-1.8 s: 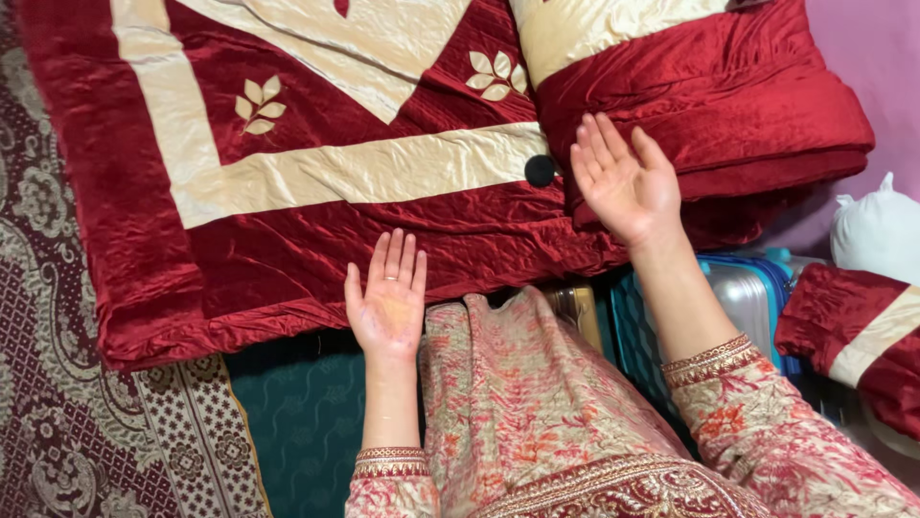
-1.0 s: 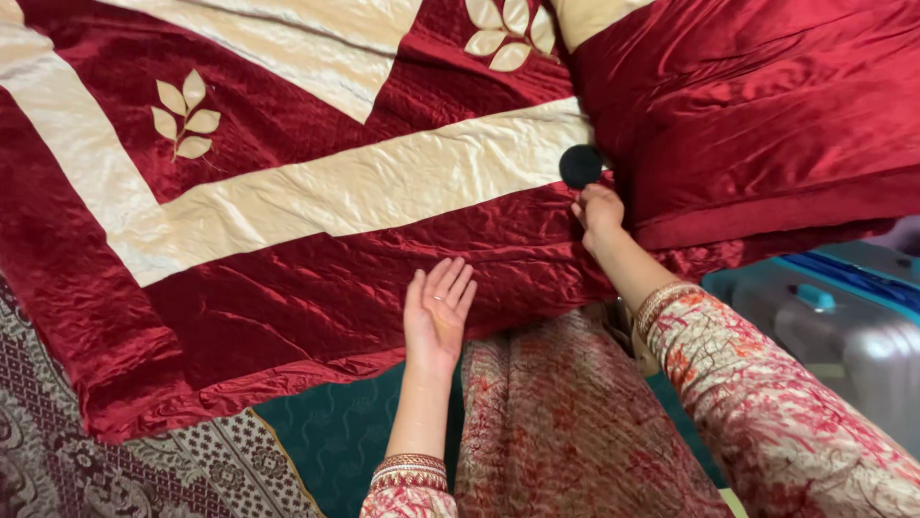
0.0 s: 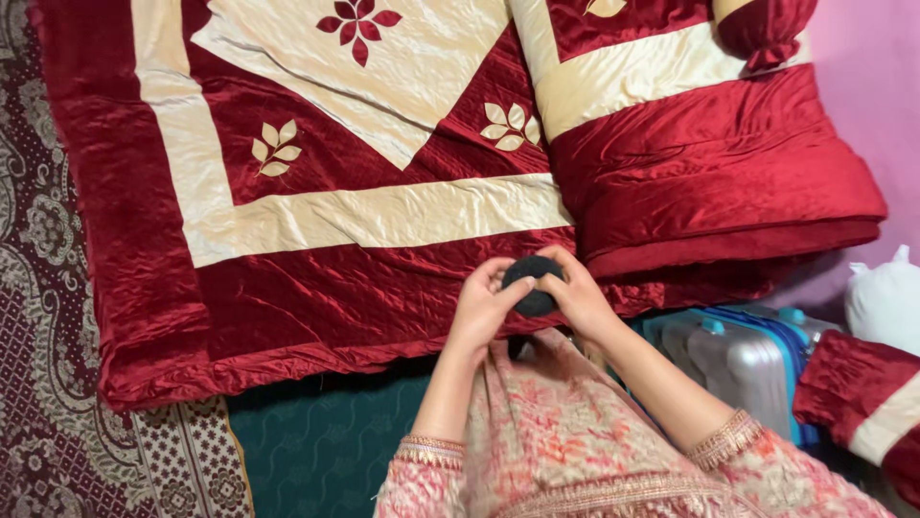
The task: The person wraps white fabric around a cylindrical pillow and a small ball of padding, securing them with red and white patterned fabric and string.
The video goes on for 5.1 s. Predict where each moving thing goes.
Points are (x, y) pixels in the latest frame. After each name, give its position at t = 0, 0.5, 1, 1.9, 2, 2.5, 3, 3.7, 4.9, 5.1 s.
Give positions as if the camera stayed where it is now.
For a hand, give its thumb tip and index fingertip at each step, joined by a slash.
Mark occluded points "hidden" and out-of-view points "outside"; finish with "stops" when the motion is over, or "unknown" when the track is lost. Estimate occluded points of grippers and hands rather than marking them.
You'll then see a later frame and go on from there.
black foam donut ring: (533, 285) (507, 356) (485, 384) (539, 353) (539, 345) (529, 366) (500, 388) (600, 409) outside outside
left hand: (532, 281)/(526, 264) (498, 327)/(488, 306) (452, 335)/(432, 308) (547, 329)/(542, 313) (553, 334)/(545, 319) (540, 355)/(538, 334) (483, 327)/(493, 307) (565, 369)/(571, 343) (878, 512)/(882, 509) (894, 510)/(895, 507)
right hand: (537, 281)/(535, 265) (531, 329)/(523, 302) (507, 337)/(523, 341) (556, 308)/(560, 285) (552, 298)/(563, 283) (557, 300)/(556, 272) (548, 329)/(527, 306) (618, 360)/(583, 341) (915, 485)/(878, 473) outside

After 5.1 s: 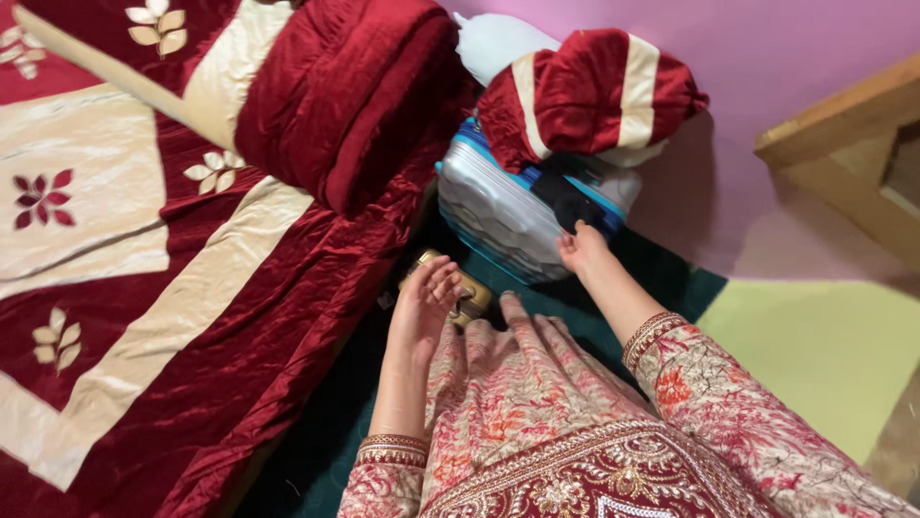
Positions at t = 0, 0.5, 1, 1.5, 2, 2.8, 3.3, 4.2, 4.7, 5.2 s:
black foam donut ring: (575, 213) (571, 173) (571, 173) hidden hidden hidden hidden hidden hidden hidden
left hand: (427, 264)/(443, 259) (355, 283)/(371, 273) (289, 300)/(305, 286) (170, 269)/(204, 240) (183, 197)/(211, 189) (193, 213)/(225, 202) (215, 230)/(178, 209) (204, 384)/(200, 381) (186, 369)/(183, 359) (177, 383)/(178, 375)
right hand: (575, 213)/(567, 220) (551, 199)/(546, 195) (435, 224)/(419, 227) (254, 187)/(246, 204) (319, 57)/(320, 56) (263, 40)/(270, 41) (178, 177)/(177, 171) (184, 408)/(190, 395) (174, 378)/(157, 361) (147, 365)/(167, 374)

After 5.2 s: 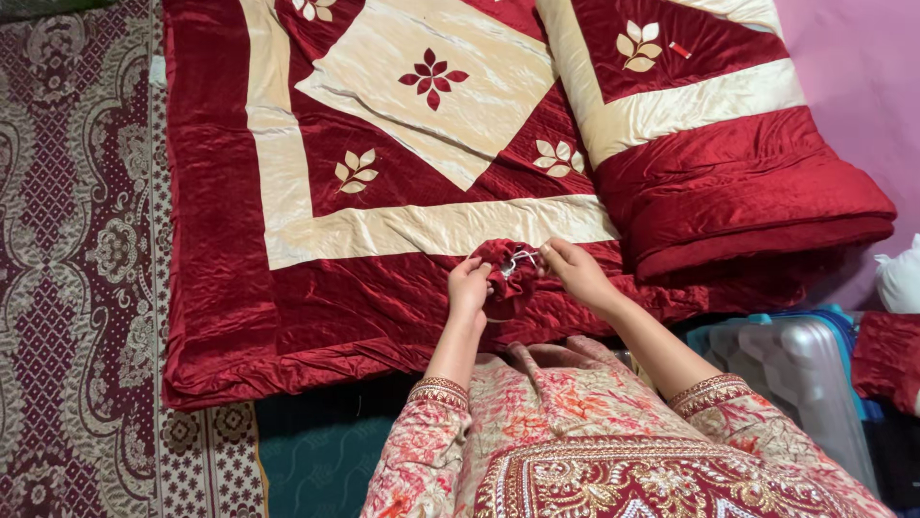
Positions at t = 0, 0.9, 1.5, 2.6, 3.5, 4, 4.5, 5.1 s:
left hand: (487, 264)/(487, 258) (493, 270)/(506, 248) (510, 269)/(500, 259) (497, 262)/(489, 262) (487, 262)/(474, 263) (483, 257)/(474, 255) (478, 258)/(470, 255) (487, 264)/(479, 262)
right hand: (544, 247)/(540, 262) (545, 241)/(536, 253) (547, 247)/(555, 250) (504, 271)/(515, 263) (544, 208)/(549, 223) (509, 241)/(501, 244) (503, 267)/(494, 254) (499, 271)/(503, 265)

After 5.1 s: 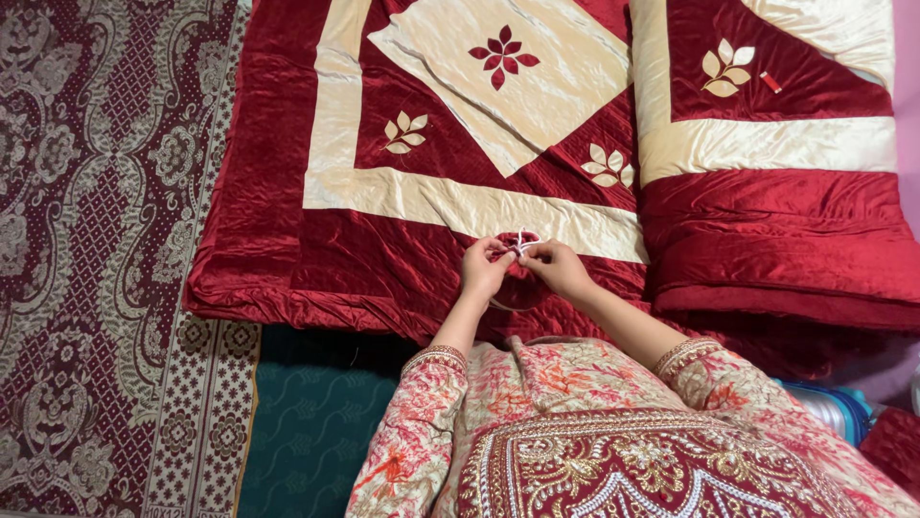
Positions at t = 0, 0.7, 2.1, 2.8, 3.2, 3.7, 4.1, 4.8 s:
left hand: (513, 254)/(506, 250) (497, 245)/(486, 241) (502, 249)/(496, 239) (501, 252)/(504, 238) (513, 258)/(487, 249) (495, 257)/(490, 237) (468, 249)/(467, 231) (488, 262)/(478, 253)
right hand: (524, 264)/(528, 259) (648, 177)/(637, 180) (525, 249)/(535, 226) (533, 245)/(534, 234) (526, 251)/(536, 240) (547, 238)/(546, 226) (561, 230)/(553, 218) (537, 244)/(542, 239)

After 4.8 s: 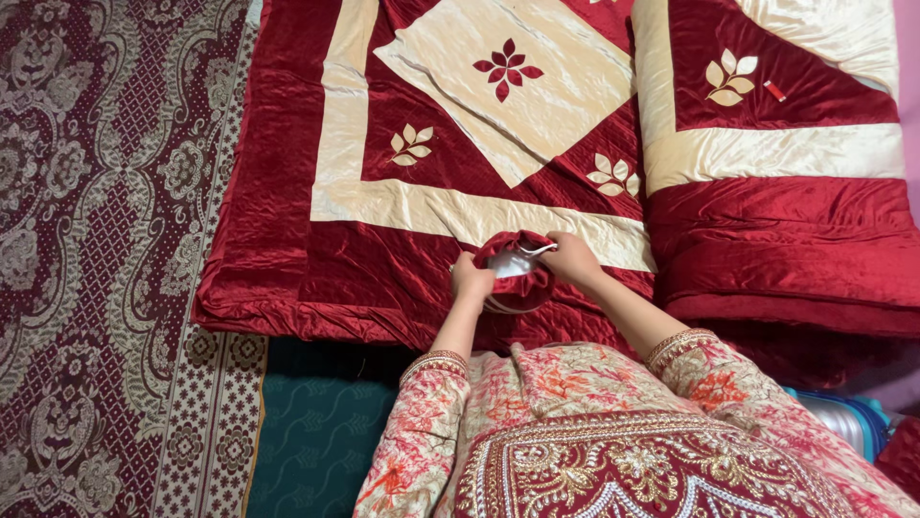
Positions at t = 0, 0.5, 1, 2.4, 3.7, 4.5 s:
red and cream bolster pillow with leaf motif: (515, 272) (507, 273) (521, 275) (510, 271) (535, 268) (504, 221)
left hand: (492, 271)/(481, 262) (462, 269)/(462, 258) (489, 267)/(481, 260) (477, 262)/(492, 248) (507, 290)/(503, 254) (416, 243)/(434, 256)
right hand: (540, 254)/(545, 248) (554, 247)/(559, 238) (561, 244)/(568, 231) (529, 287)/(512, 245) (546, 269)/(545, 261) (555, 210)/(559, 175)

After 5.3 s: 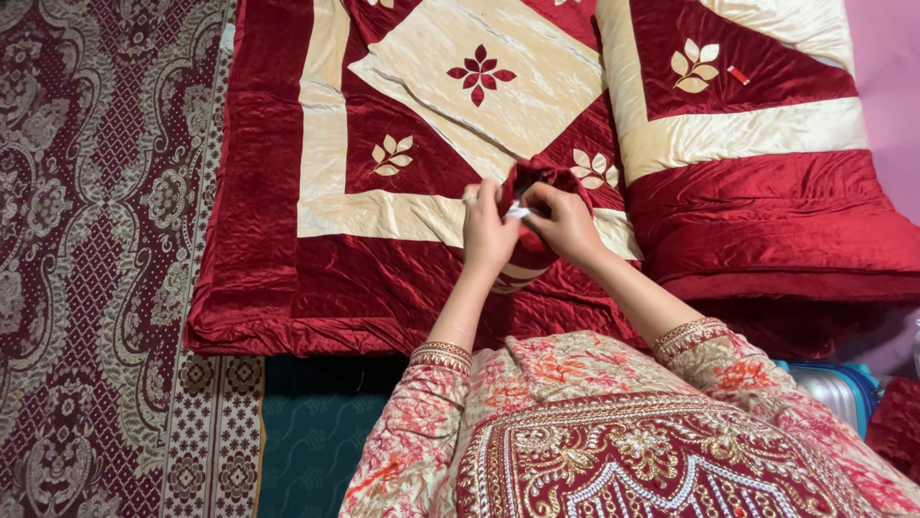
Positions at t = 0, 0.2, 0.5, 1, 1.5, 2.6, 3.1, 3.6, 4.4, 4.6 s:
red and cream bolster pillow with leaf motif: (529, 230) (523, 250) (517, 266) (516, 272) (513, 279) (509, 263) (505, 255) (504, 280) (508, 291) (516, 294)
left hand: (512, 209)/(497, 194) (489, 240)/(480, 234) (488, 249)/(485, 253) (484, 259)/(488, 254) (498, 255)/(496, 258) (476, 262)/(455, 270) (473, 270)/(473, 260) (465, 279)/(475, 281) (473, 266)/(480, 279) (481, 275)/(483, 289)
right hand: (525, 216)/(527, 204) (532, 233)/(530, 222) (525, 263)/(520, 253) (527, 251)/(532, 227) (524, 249)/(528, 245) (543, 251)/(536, 256) (533, 252)/(530, 254) (538, 270)/(530, 257) (522, 260)/(519, 274) (528, 260)/(522, 271)

